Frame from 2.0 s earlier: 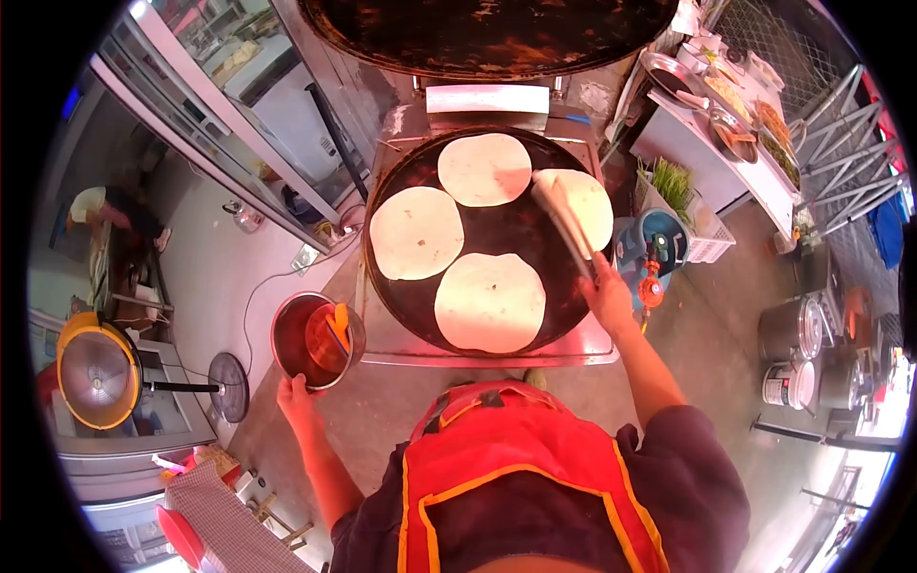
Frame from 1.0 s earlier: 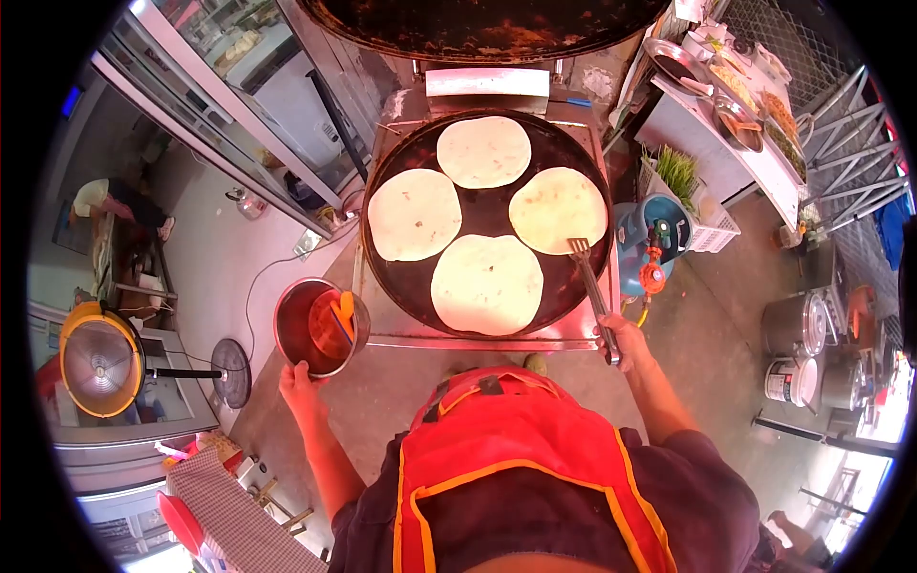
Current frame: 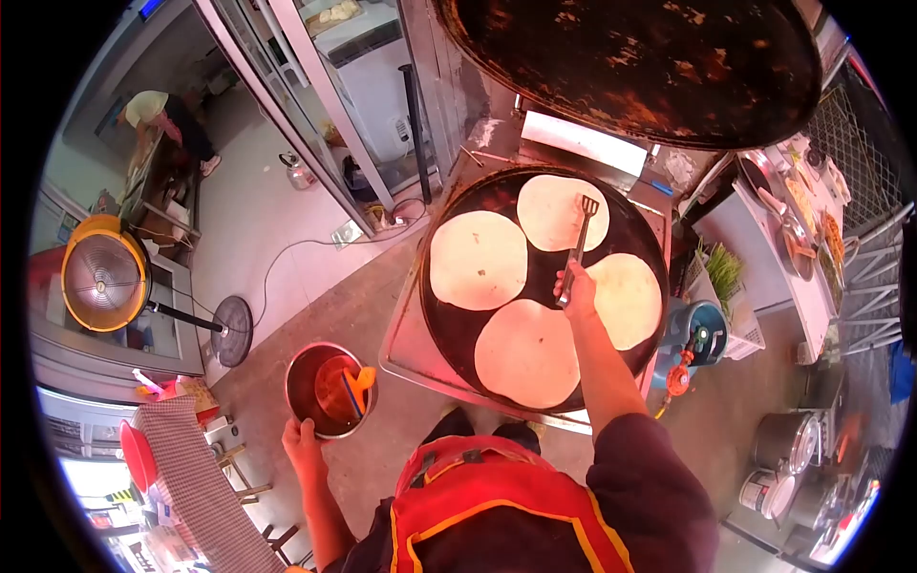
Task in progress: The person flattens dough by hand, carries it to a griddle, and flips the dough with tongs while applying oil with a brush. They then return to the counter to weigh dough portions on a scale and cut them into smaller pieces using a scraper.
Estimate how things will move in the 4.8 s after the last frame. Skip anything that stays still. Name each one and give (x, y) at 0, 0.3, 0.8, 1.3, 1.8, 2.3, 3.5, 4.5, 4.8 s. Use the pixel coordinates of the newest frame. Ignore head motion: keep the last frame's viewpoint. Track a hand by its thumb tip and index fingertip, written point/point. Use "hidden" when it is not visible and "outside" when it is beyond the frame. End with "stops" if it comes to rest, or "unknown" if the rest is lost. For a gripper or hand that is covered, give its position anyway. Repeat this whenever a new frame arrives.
metal tongs: (577, 251) (590, 229) (546, 261) (578, 288) (555, 292) (575, 325) (592, 350) (558, 393) (586, 385)
steel oil pot: (330, 390) (321, 372) (318, 357) (333, 363) (326, 374) (322, 381) (333, 386) (364, 388) (361, 384)
round flatbread: (562, 212) (583, 199) (562, 210) (571, 214) stops
left hand: (307, 419)/(312, 416) (296, 401)/(302, 401) (295, 385)/(300, 384) (308, 391)/(312, 392) (302, 401)/(307, 399) (300, 410)/(305, 410) (312, 415)/(319, 413) (340, 417)/(347, 412) (336, 413)/(342, 411)
right hand: (573, 260)/(567, 269) (581, 251)/(582, 245) (554, 308)/(566, 293) (580, 304)/(574, 314) (550, 303)/(548, 307) (594, 341)/(593, 354) (626, 385)/(620, 381) (600, 417)/(599, 388) (614, 423)/(617, 395)

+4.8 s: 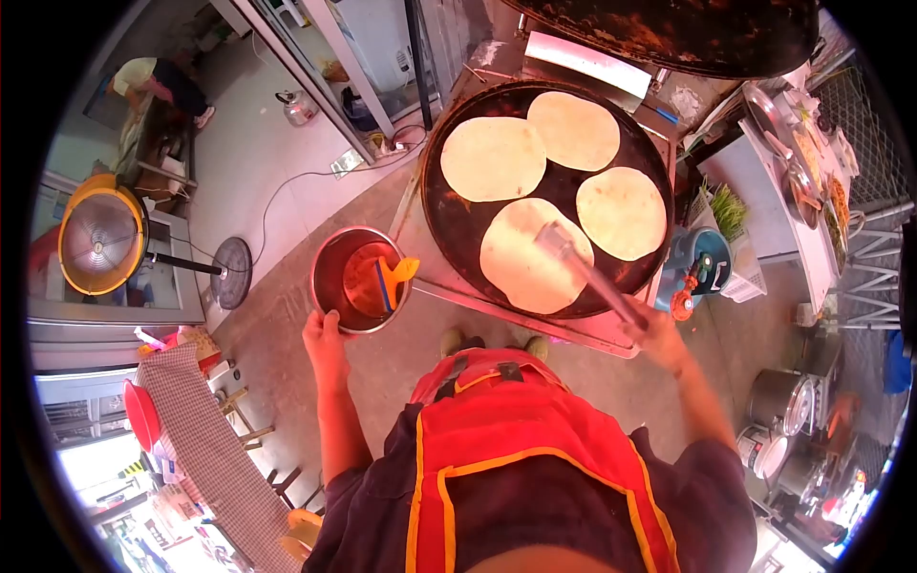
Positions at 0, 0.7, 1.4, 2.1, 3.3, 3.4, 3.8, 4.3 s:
metal tongs: (593, 279) (547, 224) (557, 255) (621, 300) (402, 265) (401, 270) (414, 261) (414, 261)
steel oil pot: (360, 279) (336, 293) (345, 281) (369, 272) (305, 295) (301, 296) (308, 283) (362, 243)
orange and blue brush: (394, 278) (394, 278) (394, 278) (394, 278) (394, 278) (394, 278) (394, 278) (348, 236)
left hand: (332, 313)/(339, 310) (313, 326)/(318, 322) (320, 311)/(327, 310) (337, 300)/(343, 301) (285, 324)/(290, 322) (281, 323)/(286, 323) (283, 311)/(289, 310) (326, 258)/(326, 265)
right hand: (622, 326)/(625, 297) (565, 237)/(567, 246) (584, 278)/(583, 288) (641, 323)/(640, 332) (436, 316)/(437, 278) (425, 304)/(425, 271) (418, 294)/(417, 262) (350, 246)/(356, 231)

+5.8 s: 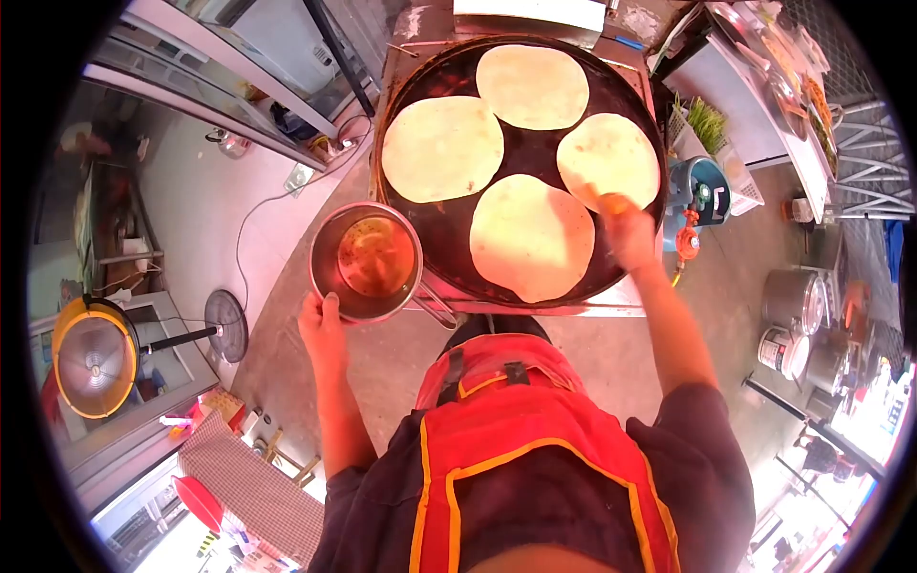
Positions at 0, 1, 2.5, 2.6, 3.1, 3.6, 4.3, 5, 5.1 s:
steel oil pot: (365, 261) (497, 200) (459, 181) (468, 170) (409, 175) (377, 214) (357, 242) (317, 286) (315, 285)
orange and blue brush: (608, 205) (518, 192) (536, 166) (475, 181) (578, 122) (463, 87) (456, 188) (453, 185) (500, 127)
left hand: (330, 293)/(338, 297) (448, 212)/(441, 219) (417, 199)/(413, 207) (427, 185)/(420, 198) (372, 199)/(372, 211) (343, 244)/(347, 251) (322, 278)/(327, 287) (295, 324)/(302, 327) (294, 323)/(301, 326)
right hand: (600, 221)/(597, 215) (536, 179)/(538, 178) (562, 126)/(564, 124) (505, 138)/(507, 138) (584, 84)/(582, 94) (470, 51)/(473, 55) (430, 169)/(424, 157) (413, 152)/(418, 158) (463, 107)/(465, 115)

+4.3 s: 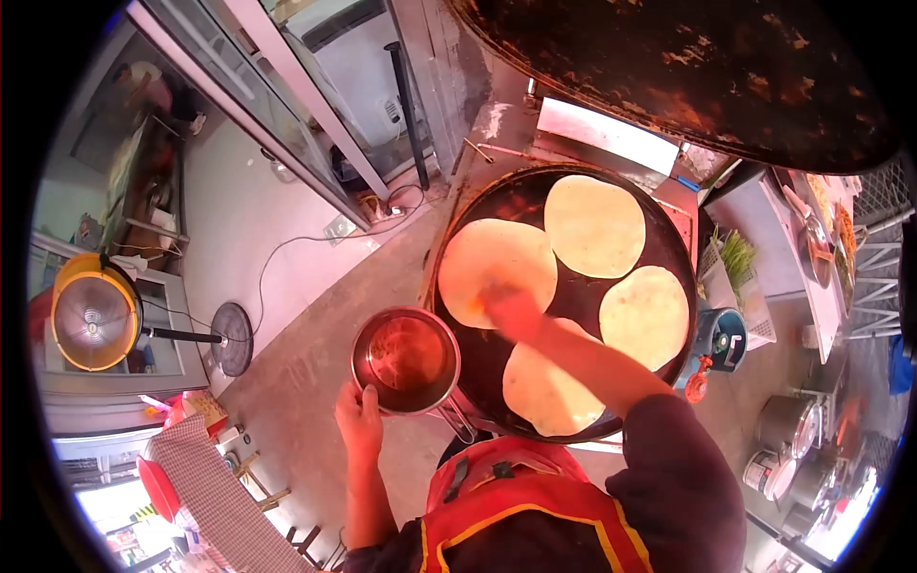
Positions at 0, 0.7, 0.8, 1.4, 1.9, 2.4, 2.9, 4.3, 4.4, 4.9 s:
steel oil pot: (405, 361) (358, 388) (356, 387) (370, 380) (419, 378) (366, 433) (336, 505) outside outside (283, 563)
orange and blue brush: (493, 292) (472, 296) (533, 249) (561, 284) (447, 377) (351, 385) stops
round hinged griddle lid: (681, 72) (681, 72) (681, 72) (681, 72) (681, 72) outside (756, 152) hidden hidden hidden
left hand: (367, 387)/(369, 394) (329, 416)/(336, 421) (328, 415)/(334, 420) (335, 407)/(340, 413) (374, 399)/(379, 396) (341, 464)/(342, 465) (325, 525)/(332, 529) outside outside outside
right hand: (487, 304)/(485, 291) (475, 285)/(478, 290) (531, 247)/(530, 255) (561, 279)/(558, 291) (448, 377)/(453, 367) unknown

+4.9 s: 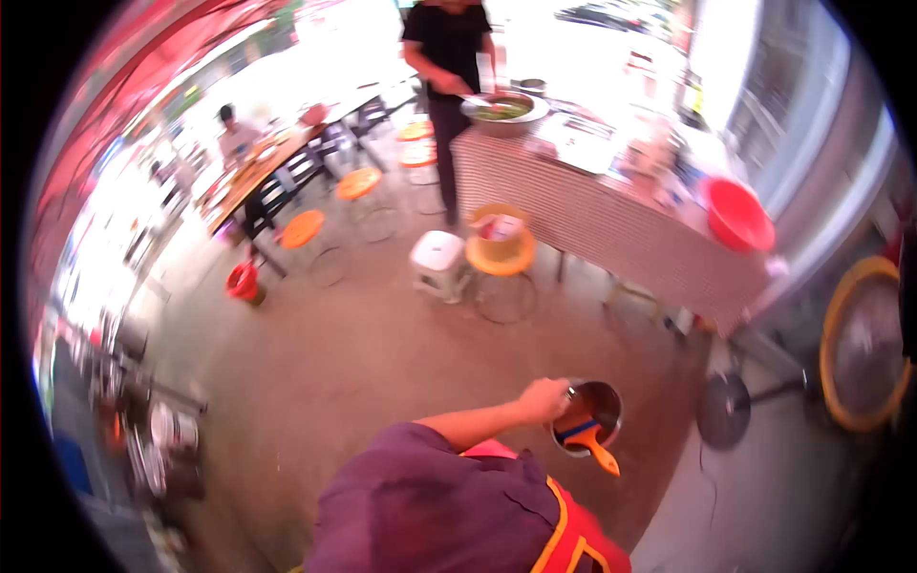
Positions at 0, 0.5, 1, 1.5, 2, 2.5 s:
steel oil pot: (586, 417) (705, 484) (785, 500) (834, 491) (862, 451) (884, 392)
left hand: (565, 398)/(563, 393) (700, 462)/(693, 459) (789, 479)/(785, 476) (835, 477)/(832, 476) (862, 443)/(859, 444) (882, 390)/(880, 389)
right hand: (590, 545)/(592, 549) (624, 571)/outside outside outside (819, 535)/(816, 538) (809, 547)/(806, 550)

